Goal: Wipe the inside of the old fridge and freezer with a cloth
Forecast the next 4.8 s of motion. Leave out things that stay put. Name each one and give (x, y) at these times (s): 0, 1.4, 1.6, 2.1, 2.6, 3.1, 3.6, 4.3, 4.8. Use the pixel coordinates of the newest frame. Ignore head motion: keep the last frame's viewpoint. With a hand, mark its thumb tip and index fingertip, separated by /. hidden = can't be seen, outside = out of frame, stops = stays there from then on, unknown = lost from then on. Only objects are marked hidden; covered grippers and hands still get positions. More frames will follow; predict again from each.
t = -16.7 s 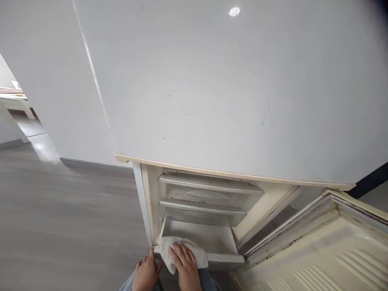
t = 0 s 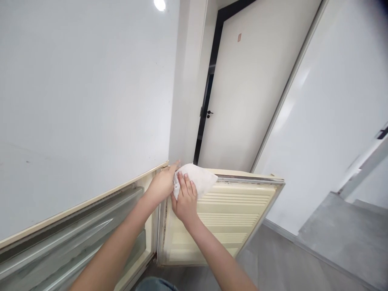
white cleaning cloth: (194, 179) (188, 194) (196, 196) (256, 206) (193, 206) (227, 209) (243, 209) (182, 222) (247, 211)
left hand: (171, 177)/(180, 162) (178, 177)/(184, 168) stops
right hand: (173, 193)/(176, 176) (164, 214)/(160, 201) (179, 211)/(176, 198) (241, 204)/(258, 199) (173, 215)/(176, 202) (209, 215)/(216, 205) (227, 206)/(242, 203) (169, 232)/(166, 219) (237, 207)/(247, 201)

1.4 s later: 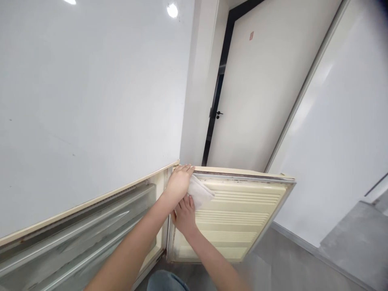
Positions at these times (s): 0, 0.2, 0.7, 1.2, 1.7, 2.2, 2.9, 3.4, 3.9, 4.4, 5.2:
white cleaning cloth: (198, 192) (205, 195) (269, 210) (202, 205) (238, 211) (255, 212) (191, 220) (260, 215) (228, 220) (191, 226) (240, 225)
right hand: (175, 210)/(171, 198) (189, 209)/(186, 196) (252, 207)/(271, 202) (183, 213)/(186, 200) (219, 216)/(226, 206) (238, 208)/(254, 206) (178, 229)/(176, 216) (249, 210)/(260, 205) (222, 217)/(235, 214) (182, 234)/(181, 222) (239, 224)/(247, 225)

